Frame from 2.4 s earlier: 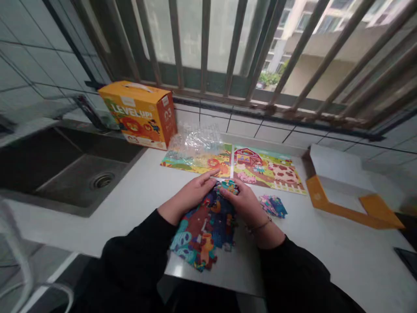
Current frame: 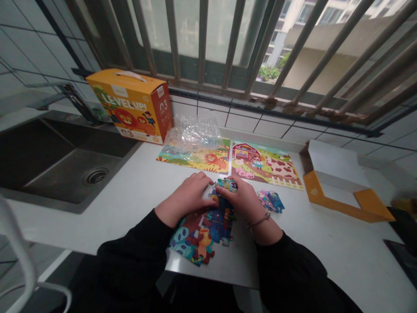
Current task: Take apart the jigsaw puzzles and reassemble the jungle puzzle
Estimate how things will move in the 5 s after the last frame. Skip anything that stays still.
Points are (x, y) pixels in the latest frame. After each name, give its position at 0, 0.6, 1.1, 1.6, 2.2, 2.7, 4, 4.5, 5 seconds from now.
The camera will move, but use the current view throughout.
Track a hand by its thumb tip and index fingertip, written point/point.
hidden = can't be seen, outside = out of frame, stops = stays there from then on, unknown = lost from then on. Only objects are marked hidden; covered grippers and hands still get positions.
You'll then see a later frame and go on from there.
dark blue jigsaw section: (220, 204) (219, 206) (219, 204) (215, 185) (211, 183) (209, 186) (213, 201) (215, 207) hidden
left hand: (216, 203)/(212, 187) (214, 214)/(211, 192) (213, 211)/(210, 191) (213, 184)/(210, 183) (211, 171)/(208, 171) (209, 172)/(204, 170) (216, 184)/(218, 189) (214, 215)/(215, 200) (213, 177)/(213, 182)

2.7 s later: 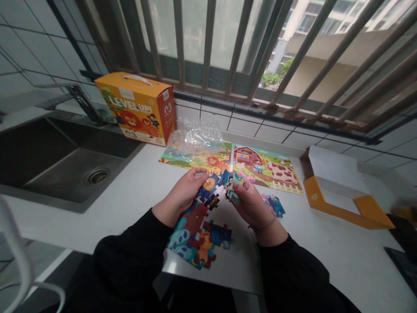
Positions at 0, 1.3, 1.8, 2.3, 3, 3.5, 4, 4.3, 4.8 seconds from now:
stack of jigsaw pieces: (233, 187) (229, 188) (235, 182) (226, 186) (221, 191) (220, 192) (219, 192) (221, 188) (223, 188)
dark blue jigsaw section: (210, 189) (215, 204) (217, 210) hidden hidden hidden hidden hidden hidden
left hand: (211, 174)/(206, 173) (218, 186)/(220, 191) (215, 218)/(216, 202) (215, 180)/(215, 184) (223, 193)/(222, 188) (228, 205)/(226, 185) (230, 201)/(225, 176) (224, 197)/(217, 173) (195, 213)/(190, 199)
right hand: (232, 184)/(227, 177) (224, 184)/(223, 180) (232, 176)/(233, 175) (216, 191)/(223, 182) (215, 197)/(221, 185) (214, 203)/(219, 176) (214, 196)/(213, 187) (218, 195)/(217, 187) (217, 193)/(221, 183)

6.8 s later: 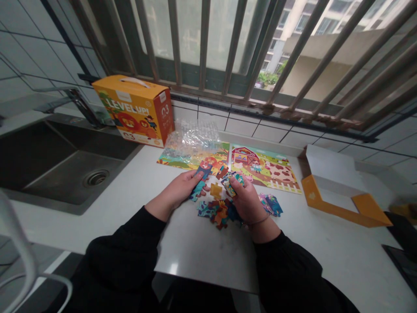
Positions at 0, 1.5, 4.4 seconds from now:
stack of jigsaw pieces: (233, 183) (220, 188) (238, 182)
left hand: (207, 173)/(208, 179) (216, 189)/(221, 187) (219, 201)/(216, 189)
right hand: (229, 178)/(228, 176) (220, 179)/(215, 184) (249, 169)/(242, 176)

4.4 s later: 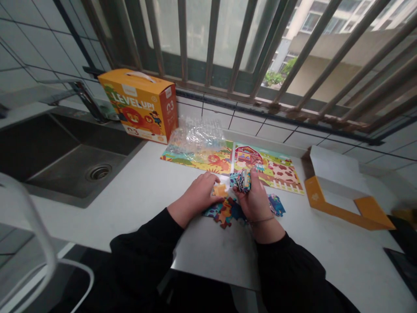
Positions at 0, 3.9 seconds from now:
left hand: (222, 199)/(219, 186) (227, 195)/(228, 197)

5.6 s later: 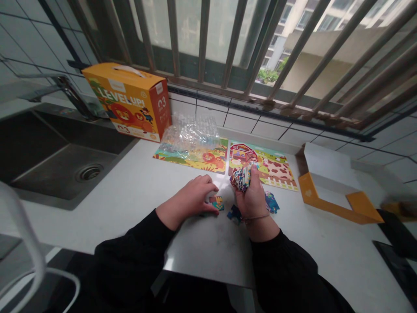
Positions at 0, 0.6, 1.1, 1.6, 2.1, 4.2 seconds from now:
stack of jigsaw pieces: (240, 179) (231, 182) (231, 182) (231, 182) (229, 183) (226, 183)
teal patterned jigsaw piece: hidden (198, 211) (198, 211) (197, 204) (195, 197) hidden
orange and teal jigsaw piece: (217, 203) (217, 187) hidden hidden hidden hidden
left hand: (217, 214)/(217, 194) (219, 188)/(214, 184) (216, 193)/(213, 177) (196, 213)/(195, 202) (197, 201)/(192, 196) (215, 173)/(220, 177)
right hand: (253, 165)/(245, 167) (229, 184)/(238, 170) (238, 169)/(234, 173) (241, 167)/(234, 170) (237, 167)/(230, 172) (229, 171)/(228, 169)

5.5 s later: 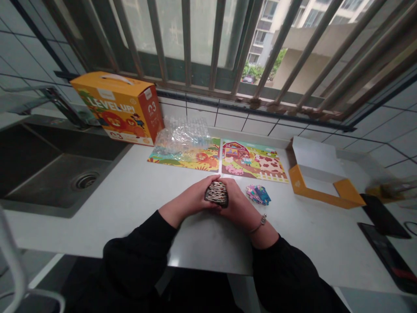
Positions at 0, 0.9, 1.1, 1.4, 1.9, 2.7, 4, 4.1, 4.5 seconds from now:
small pile of pink and blue jigsaw pieces: (258, 195) (248, 187) (239, 183) (227, 181) hidden hidden hidden hidden hidden
left hand: (219, 209)/(221, 179) (220, 212)/(224, 192) (219, 211)/(223, 191) (220, 212)/(226, 191) (221, 209)/(221, 181) (228, 209)/(225, 169) (225, 160)/(217, 150) (227, 156)/(217, 145) (210, 155)/(206, 148)
right hand: (211, 210)/(215, 183) (242, 192)/(248, 187) (233, 189)/(238, 181) (222, 186)/(224, 177) (226, 183)/(218, 177) (230, 174)/(221, 168) (212, 196)/(213, 172) (212, 198)/(213, 174) (214, 200)/(217, 174)

